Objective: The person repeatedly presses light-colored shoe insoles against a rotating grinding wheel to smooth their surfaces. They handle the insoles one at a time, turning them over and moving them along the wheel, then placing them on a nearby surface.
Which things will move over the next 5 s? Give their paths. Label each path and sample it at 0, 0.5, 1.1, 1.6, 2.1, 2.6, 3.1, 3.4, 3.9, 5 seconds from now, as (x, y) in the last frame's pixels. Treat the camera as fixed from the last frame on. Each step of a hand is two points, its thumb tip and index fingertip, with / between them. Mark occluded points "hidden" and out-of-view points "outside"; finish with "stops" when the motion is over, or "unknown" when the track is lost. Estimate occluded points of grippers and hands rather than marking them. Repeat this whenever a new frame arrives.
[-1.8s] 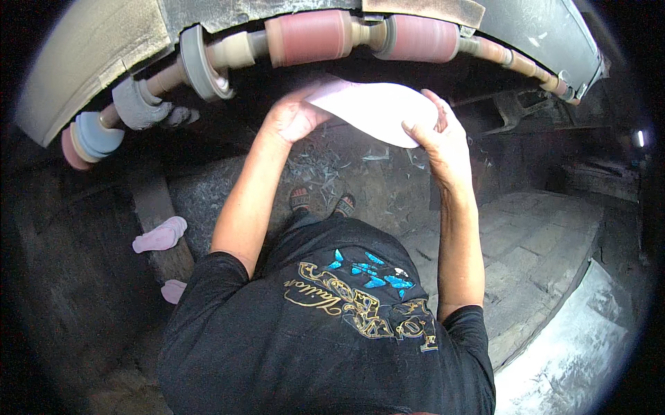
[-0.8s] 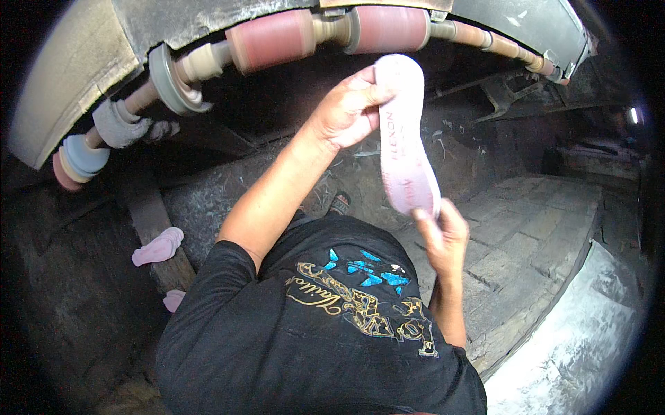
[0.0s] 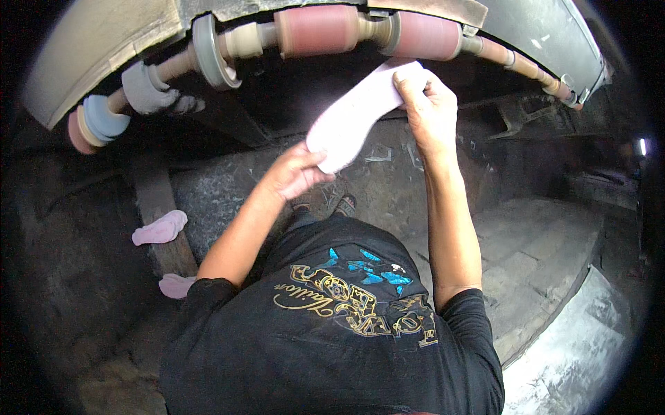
pink printed insole: (359, 112) (418, 91) (403, 150) (372, 122) (401, 93) (403, 152) (197, 246) (176, 282) (186, 282) (186, 282)
pink insole with white edge: (159, 228) (159, 228) (159, 228) (159, 228) (159, 228) (159, 228) (159, 228) (159, 228) (153, 225) (202, 218)
left hand: (323, 152)/(332, 138) (346, 68)/(362, 56) (411, 110)/(416, 100) (334, 161)/(345, 148) (325, 48)/(339, 43) (364, 177)/(362, 137) (223, 245)/(215, 258) (195, 269)/(190, 286) (169, 210)/(164, 229) (236, 204)/(222, 206)
right hand: (398, 77)/(396, 80) (448, 131)/(450, 129) (415, 129)/(414, 122) (401, 89)/(400, 93) (411, 111)/(410, 104) (441, 149)/(436, 141) (354, 185)/(358, 185) (344, 187)/(343, 187) (313, 201)/(319, 192) (240, 220)/(246, 214)

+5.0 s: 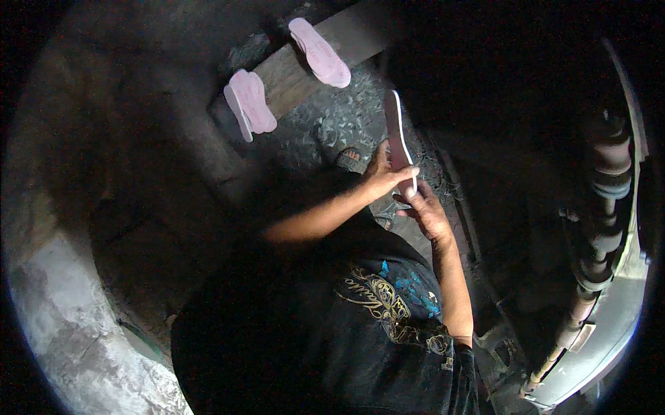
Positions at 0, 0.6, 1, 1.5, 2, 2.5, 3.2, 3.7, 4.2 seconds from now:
pink insole with white edge: (398, 143) (324, 63) (337, 55) hidden hidden hidden hidden hidden hidden
stack of pink insoles: (320, 54) (324, 67) (336, 59) (414, 200) (489, 348) outside outside outside outside
left hand: (411, 168)/(391, 141) (328, 76)/(314, 71) (339, 70)/(335, 68) (412, 180)/(413, 197) (498, 339)/(485, 332) outside outside outside (505, 343)/(498, 341)
right hand: (410, 190)/(404, 182) (372, 95)/(372, 101) (364, 70)/(358, 78) (421, 199)/(412, 208) (473, 345)/(464, 339) outside outside outside (486, 373)/(480, 364)

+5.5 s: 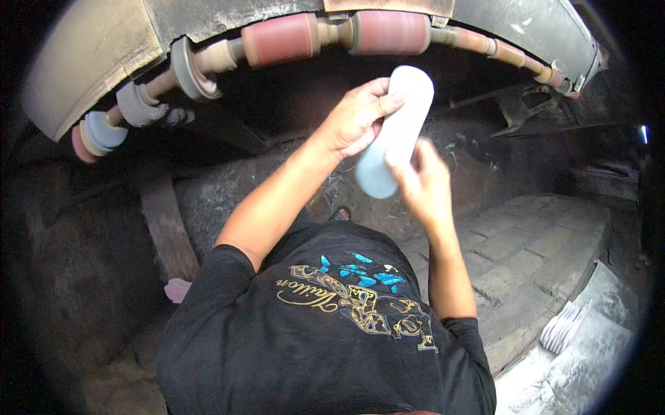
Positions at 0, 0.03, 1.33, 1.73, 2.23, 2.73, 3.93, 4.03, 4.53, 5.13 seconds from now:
blue and pink insole: (397, 132) (392, 135) (419, 121) (394, 140) (364, 125) (367, 87) (388, 88) (400, 92) (390, 132) (349, 118)
left hand: (394, 93)/(407, 86) (392, 99)/(404, 91) (362, 71)/(381, 64) (396, 97)/(406, 92) (347, 179)/(357, 171) (315, 94)/(328, 90) (321, 53)/(334, 42) (335, 54)/(351, 44) (385, 90)/(400, 80) (316, 154)/(329, 139)
right hand: (392, 164)/(398, 155) (393, 147)/(397, 139) (448, 163)/(452, 157) (391, 161)/(398, 156) (376, 73)/(384, 84) (391, 95)/(394, 101) (410, 95)/(410, 87) (432, 104)/(432, 97) (395, 196)/(399, 190) (378, 80)/(378, 89)

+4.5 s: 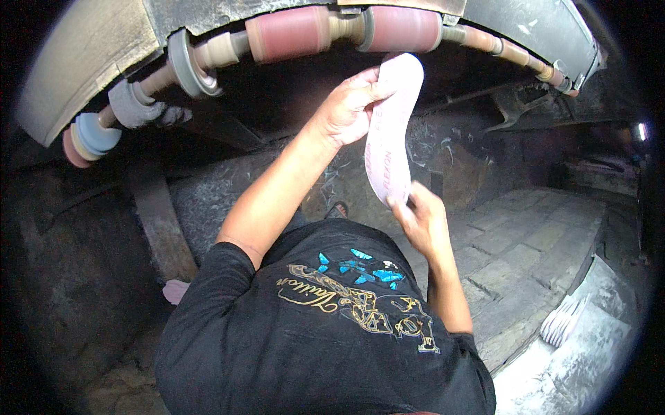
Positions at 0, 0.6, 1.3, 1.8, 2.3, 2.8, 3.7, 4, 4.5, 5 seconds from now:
blue and pink insole: (393, 127) (347, 113) (354, 124) (382, 80) (412, 138) (366, 131) (390, 84) (425, 136) (214, 226) (172, 259)
left hand: (388, 84)/(402, 74) (315, 149)/(327, 134) (331, 181)/(344, 171) (309, 70)/(323, 54) (395, 75)/(415, 72) (357, 152)/(365, 149) (328, 46)/(332, 33) (356, 133)/(359, 113) (232, 231)/(231, 227) (205, 249)/(209, 249)
right hand: (398, 192)/(401, 186) (381, 74)/(381, 83) (382, 63)/(384, 72) (417, 98)/(420, 97) (395, 216)/(400, 208) (383, 85)/(384, 89) (417, 97)/(418, 83) (470, 128)/(470, 113) (372, 202)/(381, 205) (385, 202)/(388, 202)

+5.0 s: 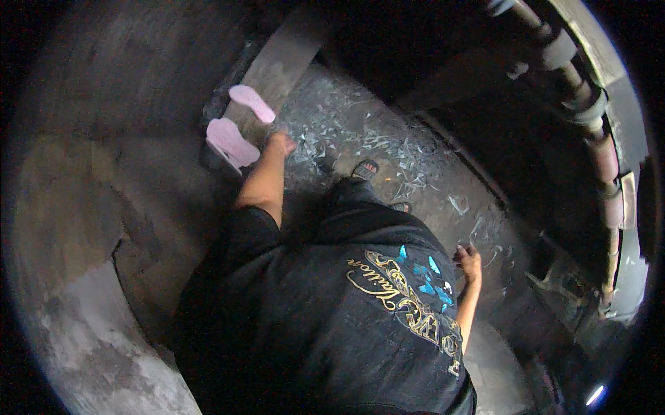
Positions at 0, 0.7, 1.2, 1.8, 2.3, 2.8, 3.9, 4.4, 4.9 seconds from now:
light blue insole: hidden hidden hidden (548, 283) (523, 234) (542, 195) (556, 248) (543, 219) (552, 199)
left hand: (285, 127)/(286, 131) (374, 137)/(372, 136) (388, 154)/(386, 150) (530, 237)/(529, 235) (511, 234)/(512, 221) (519, 153)/(522, 154) (581, 231)/(581, 235) (509, 223)/(508, 222) (524, 165)/(526, 166)
right hand: (461, 246)/(459, 248) outside outside (547, 335)/(545, 330) (551, 241)/(546, 237) (557, 230)/(555, 224) (516, 264)/(517, 263) (576, 209)/(571, 212) (578, 221)/(573, 222)

